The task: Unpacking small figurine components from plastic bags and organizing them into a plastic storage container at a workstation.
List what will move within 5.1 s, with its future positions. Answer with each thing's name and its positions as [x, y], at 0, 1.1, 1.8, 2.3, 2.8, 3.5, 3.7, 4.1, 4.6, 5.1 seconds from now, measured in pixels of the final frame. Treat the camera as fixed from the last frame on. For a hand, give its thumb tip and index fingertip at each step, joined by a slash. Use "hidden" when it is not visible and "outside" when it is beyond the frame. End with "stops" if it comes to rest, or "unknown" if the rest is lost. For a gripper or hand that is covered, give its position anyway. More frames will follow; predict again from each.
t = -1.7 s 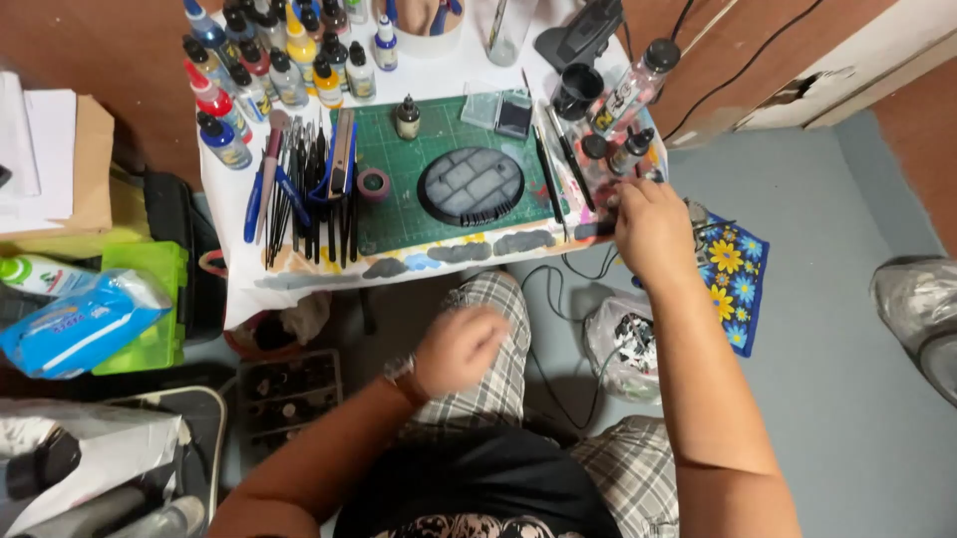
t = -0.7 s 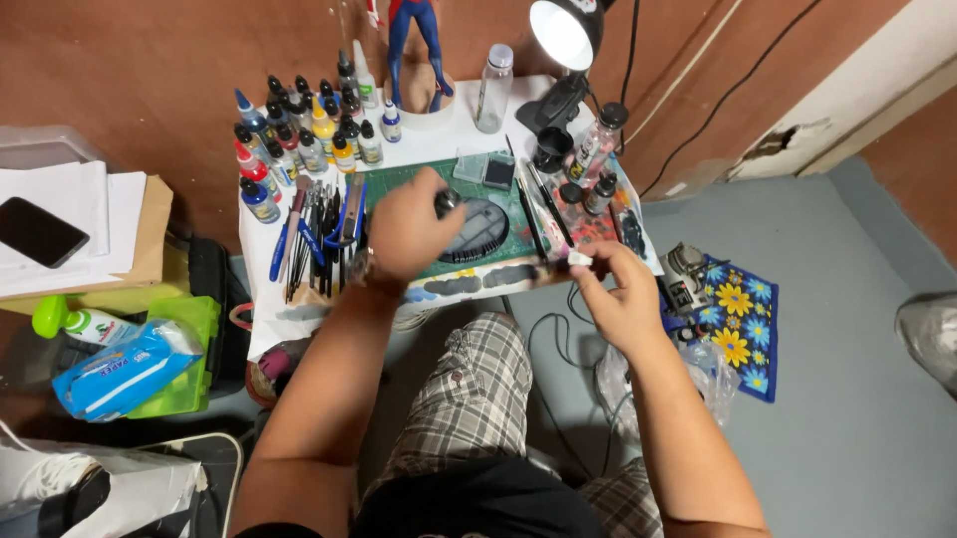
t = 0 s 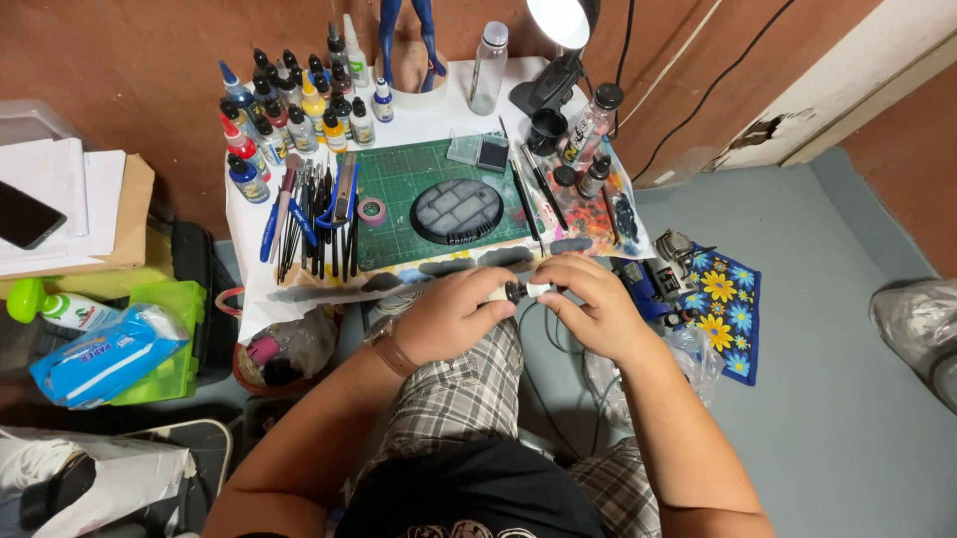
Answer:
small paint dropper bottle with black cap: [504, 293] [519, 365] [521, 377] [519, 387] [518, 398] [522, 403] [517, 401] [488, 271] [401, 102] hidden
small white tissue scrap: [538, 288] [543, 361] [543, 374] [538, 386] [536, 393] [535, 402] hidden hidden hidden hidden
left hand: [512, 304]/[515, 274] [526, 377]/[516, 364] [528, 390]/[516, 377] [525, 400]/[520, 386] [521, 410]/[513, 398] [522, 413]/[517, 396] [519, 407]/[519, 388] [490, 277]/[486, 277] [407, 119]/[396, 104] [386, 117]/[384, 98]
right hand: [537, 291]/[532, 277] [540, 368]/[543, 359] [538, 384]/[540, 369] [535, 394]/[546, 395] [527, 406]/[541, 409] [531, 387]/[544, 419] [530, 394]/[542, 408] [565, 372]/[554, 381] [597, 389]/[593, 392] [590, 391]/[586, 397]

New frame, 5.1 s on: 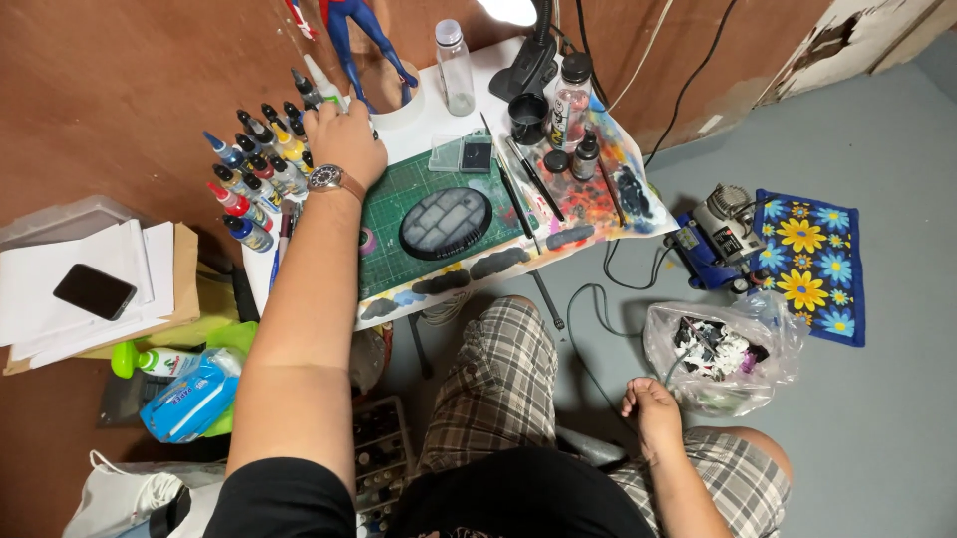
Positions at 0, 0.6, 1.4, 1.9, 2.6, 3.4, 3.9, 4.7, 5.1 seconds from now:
clear hinged plastic case with black paint: [461, 154] [461, 154] [461, 154] [448, 157] [478, 158] [691, 313] [728, 333] hidden hidden
left hand: [365, 142]/[361, 124] [396, 133]/[382, 128] [432, 151]/[428, 168] [420, 152]/[420, 163] [449, 150]/[446, 155] [663, 289]/[663, 292] [707, 318]/[706, 326] [714, 336]/[703, 346] [750, 332]/[739, 341]
right hand: [635, 382]/[631, 390] [628, 381]/[627, 389] [629, 380]/[630, 391] [629, 380]/[629, 389] [628, 381]/[624, 389] [579, 401]/[582, 400] [588, 431]/[583, 427] [566, 445]/[585, 459] [563, 446]/[580, 455]

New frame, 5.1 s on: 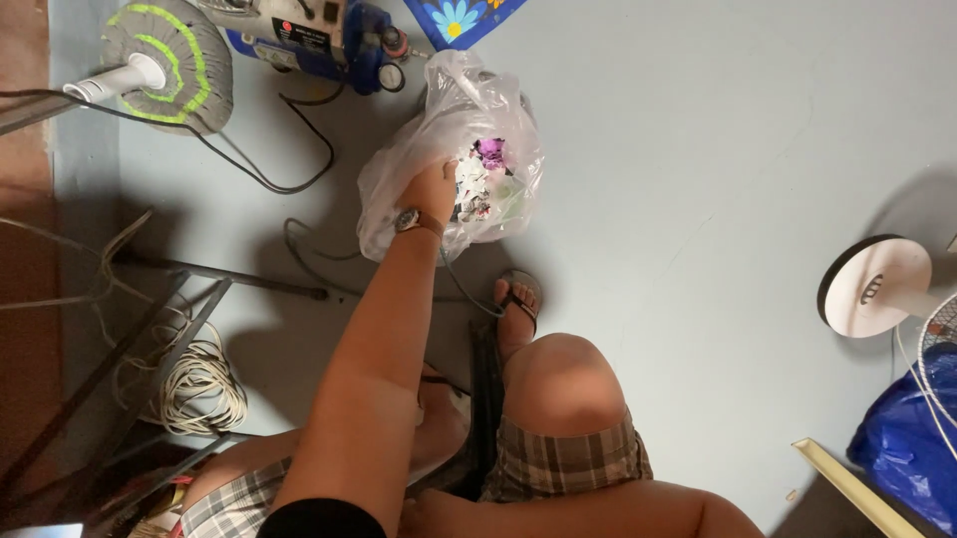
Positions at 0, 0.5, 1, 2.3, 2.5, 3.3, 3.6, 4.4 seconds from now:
clear hinged plastic case with black paint: hidden hidden hidden [443, 224] [420, 273] outside outside outside
left hand: [448, 160]/[452, 171] [430, 178]/[441, 179] [437, 176]/[434, 184] [420, 258]/[413, 268] [389, 338]/[377, 338] outside outside outside
right hand: [413, 532]/[430, 537] [410, 533]/[425, 535] outside/[395, 536] outside outside [367, 519]/[375, 509] [374, 481]/[382, 464] [432, 376]/[435, 366]

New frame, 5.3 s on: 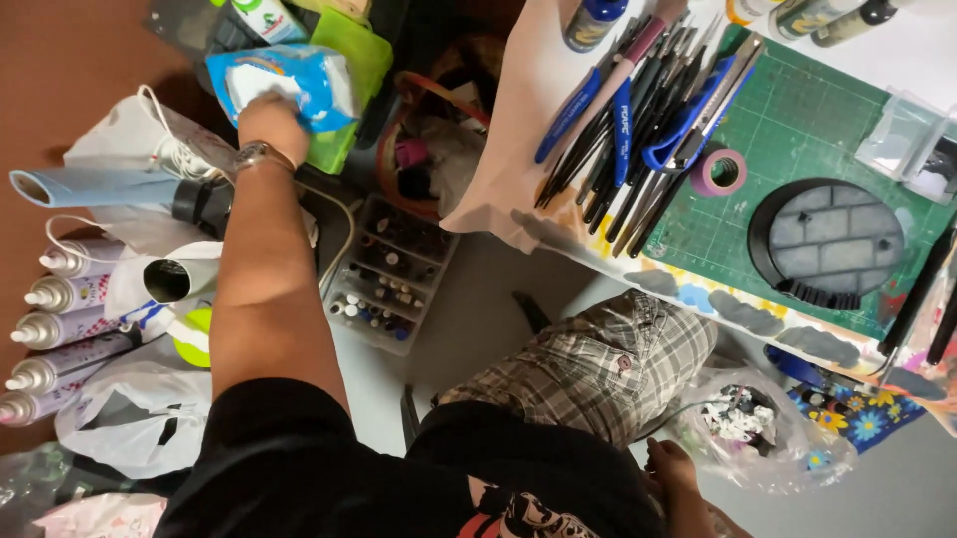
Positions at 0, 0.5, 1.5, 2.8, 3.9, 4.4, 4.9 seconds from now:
blue wet wipes pack: [284, 85] [288, 90] [285, 95] [297, 96] [299, 93] [306, 104] [306, 104]
left hand: [294, 128]/[298, 110] [296, 119]/[292, 92] [295, 127]/[299, 121] [321, 121]/[318, 129] [304, 101]/[310, 101] outside outside
right hand: [650, 437]/[647, 452] [646, 436]/[644, 449] [647, 439]/[645, 448] [646, 439]/[643, 450] [646, 438]/[644, 449] [661, 418]/[662, 422] outside/[729, 437]

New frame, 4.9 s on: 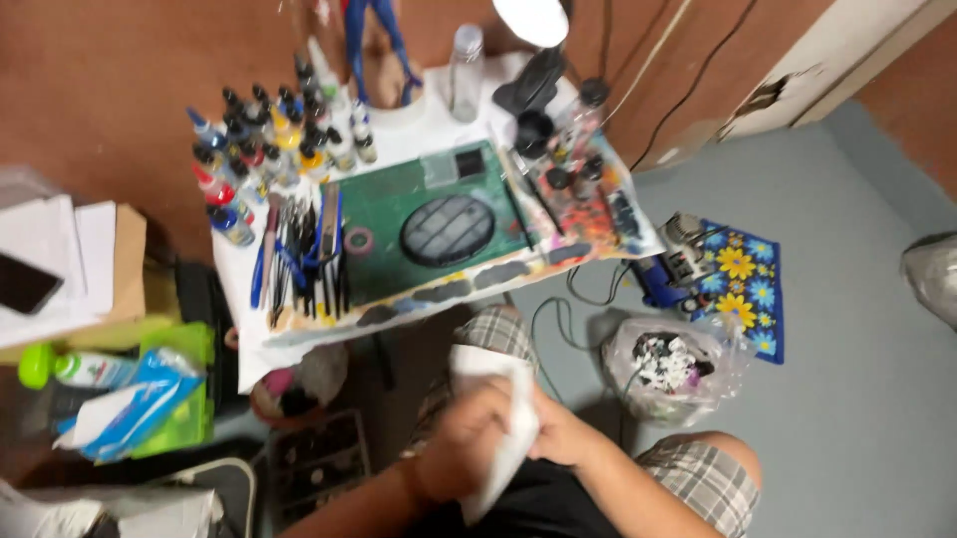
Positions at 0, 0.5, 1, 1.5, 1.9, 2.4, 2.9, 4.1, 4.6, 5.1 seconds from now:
clear hinged plastic case with black paint: [455, 166] [455, 166] [455, 166] [456, 162] [523, 209] [632, 342] [635, 346] [619, 382] stops
white wet wipe: [501, 418] [617, 401] [646, 410] [632, 414] [643, 414] [688, 353] [657, 335] [641, 360] stops
left hand: [496, 414]/[506, 424] [532, 248]/[530, 252] [451, 186]/[440, 136] [456, 184]/[443, 140] [525, 237]/[519, 180] [622, 366]/[630, 319] [635, 371]/[642, 323] [630, 364]/[626, 355] [617, 358]/[616, 350] [617, 368]/[624, 353]
right hand: [526, 446]/[500, 362] [630, 420]/[634, 390] [648, 414]/[652, 406] [642, 415]/[642, 401] [652, 412]/[639, 394] [693, 360]/[710, 354] [671, 348]/[673, 342] [637, 371]/[655, 341] [647, 372]/[648, 367] [631, 369]/[645, 359]

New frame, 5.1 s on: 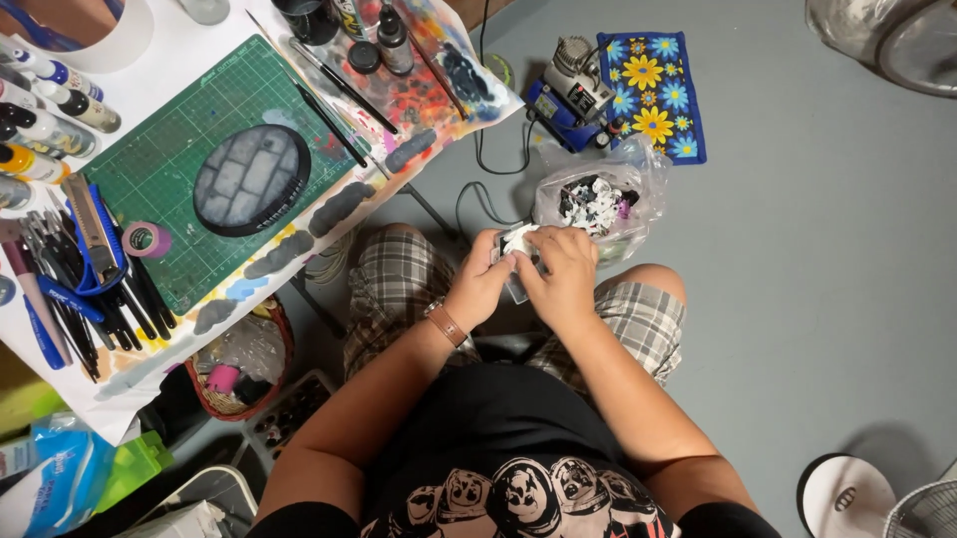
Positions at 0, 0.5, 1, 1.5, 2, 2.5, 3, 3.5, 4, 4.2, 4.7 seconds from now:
clear hinged plastic case with black paint: [516, 271] [508, 265] [507, 265] [512, 263] [514, 261] [517, 253] [521, 255] [516, 267] [515, 279] [518, 282] [524, 289]
white wet wipe: [519, 241] [509, 253] [507, 256] [511, 253] [510, 253] [518, 250] [520, 249] [511, 270] [513, 278] [516, 275] [522, 279]
left hand: [508, 256]/[512, 237] [494, 240]/[517, 223] [491, 240]/[521, 230] [498, 245]/[518, 219] [501, 244]/[522, 220] [505, 239]/[528, 215] [511, 243]/[535, 220] [501, 240]/[540, 243] [499, 240]/[524, 227] [504, 241]/[526, 228] [509, 245]/[532, 238]
right hand: [517, 255]/[527, 240] [511, 257]/[519, 244] [510, 252]/[511, 245] [516, 252]/[520, 243] [520, 249]/[521, 242] [516, 254]/[524, 244] [525, 247]/[528, 247] [513, 256]/[514, 255] [513, 266]/[513, 267] [520, 270]/[518, 273] [532, 276]/[525, 276]

